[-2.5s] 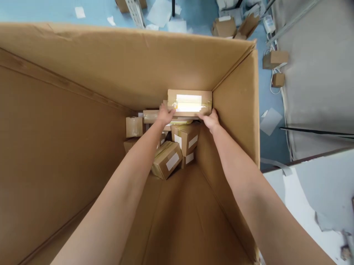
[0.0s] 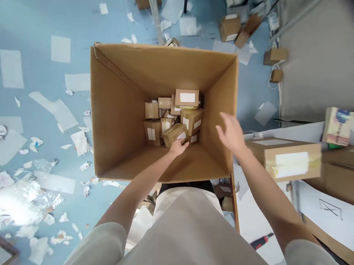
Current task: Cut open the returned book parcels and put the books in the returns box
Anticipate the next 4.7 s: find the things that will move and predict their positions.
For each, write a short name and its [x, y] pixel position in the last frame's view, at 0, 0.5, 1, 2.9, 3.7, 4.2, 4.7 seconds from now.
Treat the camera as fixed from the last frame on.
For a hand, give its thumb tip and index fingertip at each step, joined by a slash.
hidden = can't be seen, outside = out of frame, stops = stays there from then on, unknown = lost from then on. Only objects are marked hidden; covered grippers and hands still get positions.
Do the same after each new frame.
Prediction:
brown parcel with yellow tape seam: [175, 135] [173, 134] [172, 132] [295, 198] hidden hidden [291, 200]
small taped parcel with white labels: [187, 99] [187, 99] [187, 99] [187, 99] [187, 99] [186, 99] [185, 110]
right hand: [218, 128]/[219, 116] [183, 131]/[184, 130] unknown

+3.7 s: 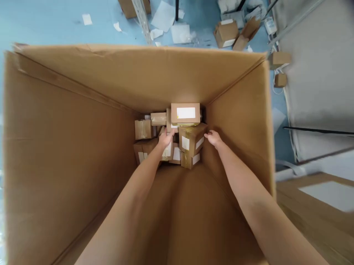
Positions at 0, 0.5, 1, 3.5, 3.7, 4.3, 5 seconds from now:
small taped parcel with white labels: [185, 114] [186, 113] [189, 146] outside outside outside outside
right hand: [203, 133]/[207, 130] [194, 126]/[197, 119] [218, 166]/[223, 139] unknown

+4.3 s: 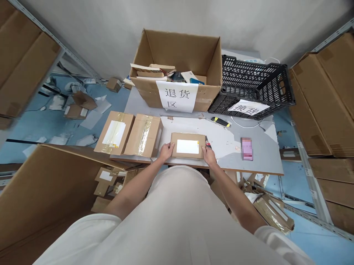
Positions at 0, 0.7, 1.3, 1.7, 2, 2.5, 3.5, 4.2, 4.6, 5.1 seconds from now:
small taped parcel with white labels: [188, 146] [187, 146] [189, 144] [189, 138] [189, 137] [190, 143] [188, 145] [188, 141] [188, 141] [187, 138]
red and black utility knife: [208, 144] [208, 144] [208, 144] [208, 144] [208, 144] [208, 144] [208, 144] [210, 149] [212, 144] [184, 137]
left hand: [173, 144]/[173, 146] [175, 158]/[172, 149] [175, 138]/[172, 146] [178, 146]/[174, 139] [177, 149]/[172, 142] [173, 141]/[172, 140] [176, 158]/[174, 149] [174, 140]/[170, 145] [172, 142]/[168, 140] [179, 150]/[182, 143]
right hand: [203, 147]/[201, 150] [200, 161]/[203, 148] [204, 142]/[203, 147] [207, 142]/[202, 142] [202, 151]/[203, 145] [204, 145]/[205, 144] [198, 158]/[200, 150] [209, 144]/[208, 144] [213, 150]/[215, 142] [193, 142]/[180, 137]

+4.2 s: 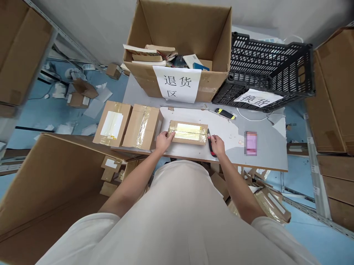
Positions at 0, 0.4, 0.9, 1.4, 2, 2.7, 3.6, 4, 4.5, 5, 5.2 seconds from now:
red and black utility knife: [211, 144] [214, 138] [190, 133] [189, 127] [190, 130] [227, 138] [213, 145] [217, 148] [214, 154] [221, 147] [215, 145]
left hand: [174, 132]/[170, 137] [171, 135]/[167, 132] [179, 143]/[182, 136] [178, 141]/[182, 135] [178, 140]/[182, 135] [180, 142]/[182, 136] [189, 143]/[187, 121] [188, 141]/[187, 121] [187, 141]/[188, 121] [188, 146]/[187, 121] [185, 139]/[183, 120]
right hand: [210, 137]/[209, 138] [214, 144]/[217, 135] [193, 135]/[180, 130] [193, 131]/[179, 127] [196, 133]/[183, 130] [232, 146]/[224, 134] [213, 146]/[214, 136] [217, 152]/[215, 141] [214, 159]/[213, 147] [216, 153]/[219, 146] [209, 149]/[213, 147]

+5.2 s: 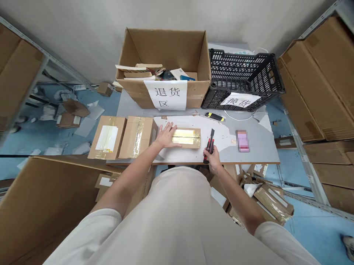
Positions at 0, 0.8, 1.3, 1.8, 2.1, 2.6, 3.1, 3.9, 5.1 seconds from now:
red and black utility knife: [209, 146] [198, 125] [198, 153] [208, 130] [211, 134] [211, 143] [210, 151] [207, 135] [208, 135]
left hand: [180, 144]/[176, 126] [175, 148]/[172, 148] [179, 119]/[180, 118] [170, 142]/[167, 144] [173, 143]/[175, 128] [183, 145]/[179, 125] [184, 145]/[179, 126] [172, 137]/[171, 138] [172, 140]/[169, 147]
right hand: [203, 150]/[208, 148] [193, 128]/[197, 126] [193, 154]/[196, 150] [204, 129]/[207, 129] [207, 136]/[209, 133] [208, 142]/[209, 134] [208, 151]/[205, 144] [201, 138]/[205, 139] [201, 138]/[206, 138]

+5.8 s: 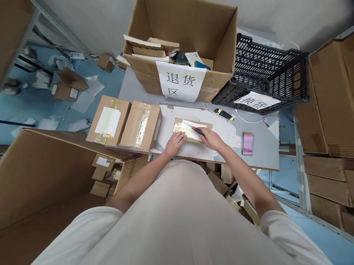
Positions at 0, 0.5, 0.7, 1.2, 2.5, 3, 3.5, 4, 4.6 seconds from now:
red and black utility knife: [198, 131] [188, 129] [189, 129] [197, 128] [220, 146] [220, 148] [207, 130] [209, 140] [215, 133]
left hand: [181, 140]/[187, 137] [181, 139]/[187, 136] [181, 139]/[187, 136] [181, 139]/[187, 136] [192, 145]/[193, 121] [193, 141]/[193, 119] [187, 131]/[184, 123] [188, 133]/[186, 114] [181, 130]/[173, 125]
right hand: [201, 135]/[197, 128] [191, 132]/[188, 128] [192, 130]/[189, 128] [199, 133]/[196, 130] [220, 146]/[220, 136] [223, 154]/[219, 145] [201, 131]/[204, 128] [203, 141]/[206, 139] [211, 131]/[214, 131]

